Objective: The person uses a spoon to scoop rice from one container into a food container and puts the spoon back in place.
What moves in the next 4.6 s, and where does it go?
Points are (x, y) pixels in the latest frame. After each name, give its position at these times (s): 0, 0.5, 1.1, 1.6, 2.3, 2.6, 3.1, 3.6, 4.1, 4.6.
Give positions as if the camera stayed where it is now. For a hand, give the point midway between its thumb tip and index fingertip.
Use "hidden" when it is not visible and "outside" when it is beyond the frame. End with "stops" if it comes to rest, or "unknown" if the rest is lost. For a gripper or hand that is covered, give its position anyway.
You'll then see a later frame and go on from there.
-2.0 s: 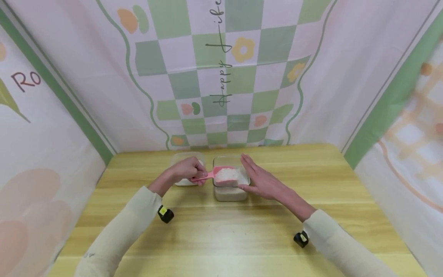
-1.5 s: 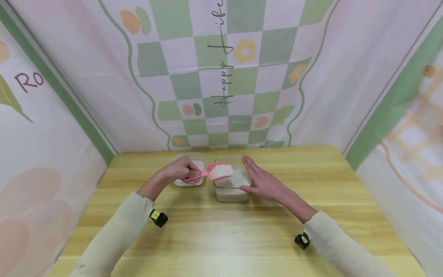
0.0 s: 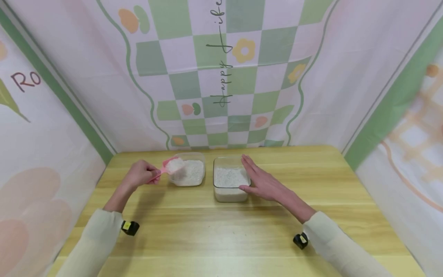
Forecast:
pink plastic scoop: (170, 165) (168, 163) (167, 162) (168, 163) (172, 162) (183, 160) (214, 160) (234, 175) (232, 175) (230, 177)
left hand: (169, 175) (168, 172) (169, 171) (169, 171) (168, 170) (180, 167) (208, 163) (239, 168) (238, 169) (227, 173)

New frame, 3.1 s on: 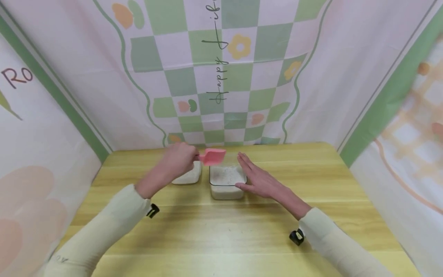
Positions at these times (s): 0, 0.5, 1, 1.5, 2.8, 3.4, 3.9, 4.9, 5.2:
pink plastic scoop: (210, 157) (230, 172) (228, 173) (226, 174) (205, 165) (175, 163) (165, 165) (174, 166) (174, 165)
left hand: (204, 160) (236, 165) (235, 167) (223, 170) (202, 170) (174, 172) (165, 171) (172, 169) (172, 167)

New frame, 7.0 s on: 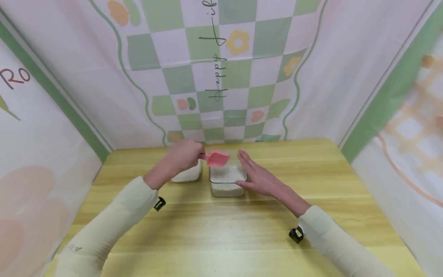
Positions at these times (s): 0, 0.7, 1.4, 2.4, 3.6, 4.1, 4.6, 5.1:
pink plastic scoop: (215, 158) (228, 171) (225, 172) (218, 170) (182, 166) (162, 167) (155, 169) (155, 168)
left hand: (211, 158) (239, 163) (225, 168) (216, 171) (180, 173) (160, 172) (154, 173) (154, 172)

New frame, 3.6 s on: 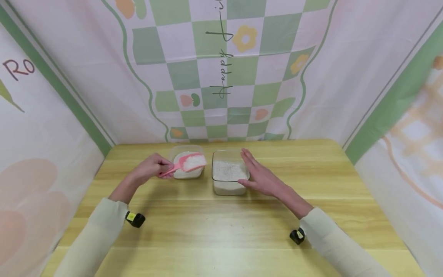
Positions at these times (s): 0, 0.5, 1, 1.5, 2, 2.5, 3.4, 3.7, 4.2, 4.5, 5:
pink plastic scoop: (185, 163) (165, 164) (157, 165) (157, 164) (158, 162) (160, 161) (169, 152) (188, 149) (219, 156) (228, 163) (233, 169)
left hand: (183, 170) (162, 169) (156, 169) (157, 169) (156, 167) (158, 166) (168, 156) (186, 155) (216, 156) (231, 159) (244, 162)

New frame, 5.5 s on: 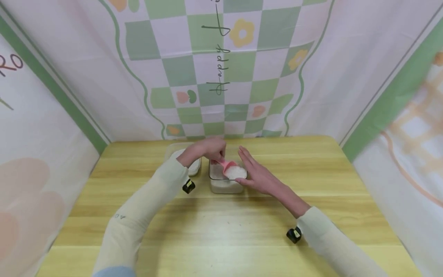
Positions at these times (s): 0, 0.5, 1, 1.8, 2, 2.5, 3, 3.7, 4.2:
pink plastic scoop: (229, 168) (225, 167) (218, 162) (190, 156) (179, 157) (173, 159) (174, 157) (177, 150) (178, 148)
left hand: (229, 162) (221, 162) (213, 161) (185, 160) (176, 160) (171, 160) (171, 158) (176, 151) (177, 150)

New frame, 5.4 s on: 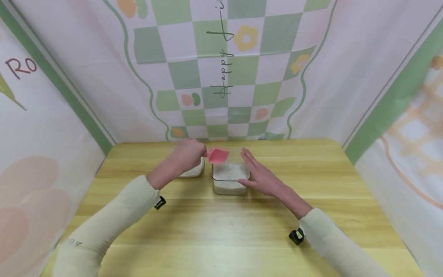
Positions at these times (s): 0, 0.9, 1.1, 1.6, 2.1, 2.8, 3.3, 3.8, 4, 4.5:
pink plastic scoop: (215, 155) (229, 172) (230, 172) (228, 170) (228, 170) (219, 166) (211, 164) (185, 161) (173, 162) (159, 161)
left hand: (210, 155) (237, 165) (234, 168) (230, 168) (226, 168) (217, 168) (206, 169) (181, 167) (170, 167) (157, 165)

